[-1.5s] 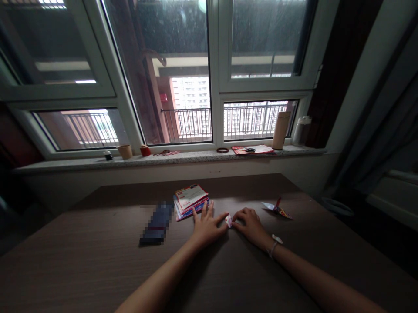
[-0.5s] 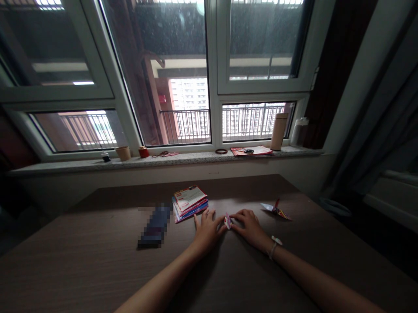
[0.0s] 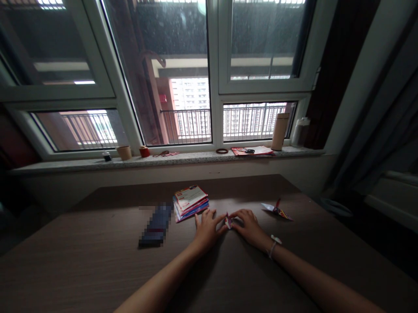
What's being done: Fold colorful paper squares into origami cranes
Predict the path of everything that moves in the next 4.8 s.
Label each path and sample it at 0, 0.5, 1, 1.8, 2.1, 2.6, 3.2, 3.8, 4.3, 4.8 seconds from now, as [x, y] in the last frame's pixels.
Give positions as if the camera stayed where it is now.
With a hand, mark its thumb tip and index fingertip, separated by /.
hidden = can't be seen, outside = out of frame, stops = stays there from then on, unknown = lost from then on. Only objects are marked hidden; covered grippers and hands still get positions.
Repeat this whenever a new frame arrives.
left hand: [225, 227]/[226, 215] [226, 228]/[226, 219] [225, 228]/[226, 220] [225, 228]/[225, 226] stops
right hand: [231, 224]/[229, 219] [232, 223]/[231, 219] [232, 224]/[230, 221] [234, 225]/[228, 226] [234, 225]/[228, 227] [234, 225]/[229, 228] [234, 224]/[229, 227] [236, 223]/[229, 226] [235, 225]/[229, 225] [232, 224]/[230, 221]

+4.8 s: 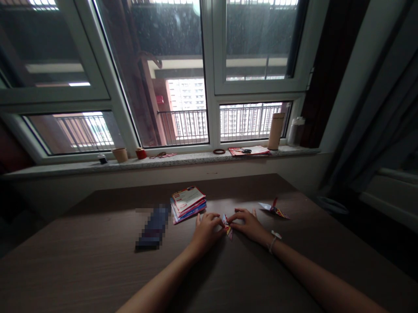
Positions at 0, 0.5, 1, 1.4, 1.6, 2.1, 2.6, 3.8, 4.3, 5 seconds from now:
right hand: [230, 224]/[228, 222] [230, 229]/[227, 229] [230, 228]/[232, 229] [231, 229]/[229, 227] [231, 229]/[228, 227] [232, 229]/[228, 227] [232, 229]/[229, 227] [230, 230]/[231, 228] [230, 229]/[229, 220] [233, 222]/[228, 212]

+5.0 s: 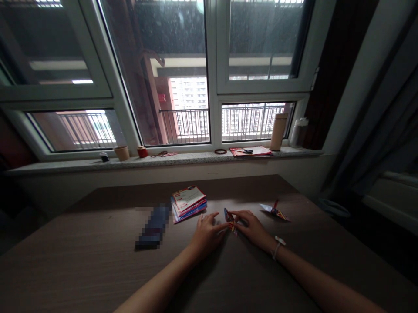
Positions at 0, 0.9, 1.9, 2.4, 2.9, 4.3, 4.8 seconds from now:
left hand: [221, 234]/[230, 224] [221, 233]/[227, 221] [224, 232]/[227, 224] [226, 230]/[226, 225] [226, 226]/[227, 218] [225, 231]/[227, 227] [224, 231]/[226, 229]
right hand: [233, 222]/[229, 212] [237, 219]/[236, 220] [231, 226]/[231, 218] [232, 226]/[231, 218] [233, 225]/[228, 213] [232, 225]/[230, 226] [233, 226]/[231, 228]

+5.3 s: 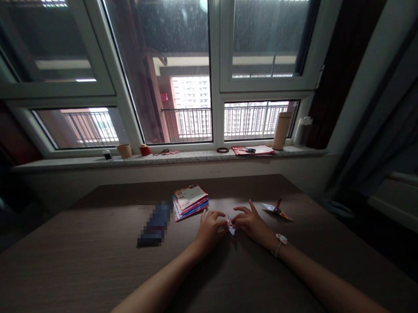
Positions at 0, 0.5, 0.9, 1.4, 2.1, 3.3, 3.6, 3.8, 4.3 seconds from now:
right hand: [238, 225]/[232, 231] [236, 229]/[232, 228] [234, 229]/[231, 227] [233, 229]/[231, 227] [233, 229]/[231, 227] [233, 231]/[230, 229] [233, 231]/[231, 229] [234, 232]/[232, 230] [237, 224]/[234, 225]

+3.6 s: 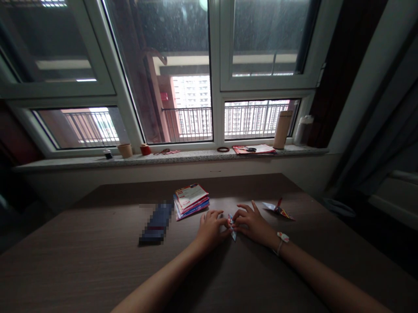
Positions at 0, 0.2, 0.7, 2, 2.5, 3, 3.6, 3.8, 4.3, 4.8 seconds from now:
right hand: [234, 230]/[232, 228] [235, 230]/[233, 229] [238, 223]/[235, 224] stops

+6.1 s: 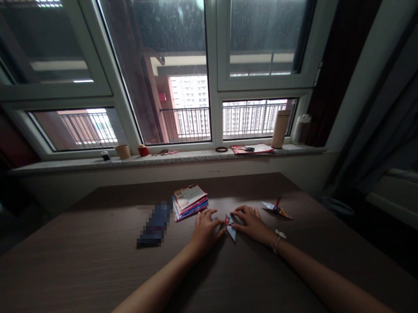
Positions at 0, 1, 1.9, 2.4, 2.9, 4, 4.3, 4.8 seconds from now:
patterned origami paper crane: [231, 228] [235, 214] [232, 221] [228, 221] [230, 218] [230, 220] stops
left hand: [223, 230]/[225, 222] [223, 231]/[226, 217] [225, 231]/[230, 223] [223, 228]/[227, 219] [228, 221]/[231, 215] [230, 221]/[231, 218] stops
right hand: [232, 226]/[230, 214] [239, 211]/[239, 211] [235, 219]/[236, 221] [235, 219]/[232, 220] [233, 215]/[232, 215] [231, 217]/[231, 218] stops

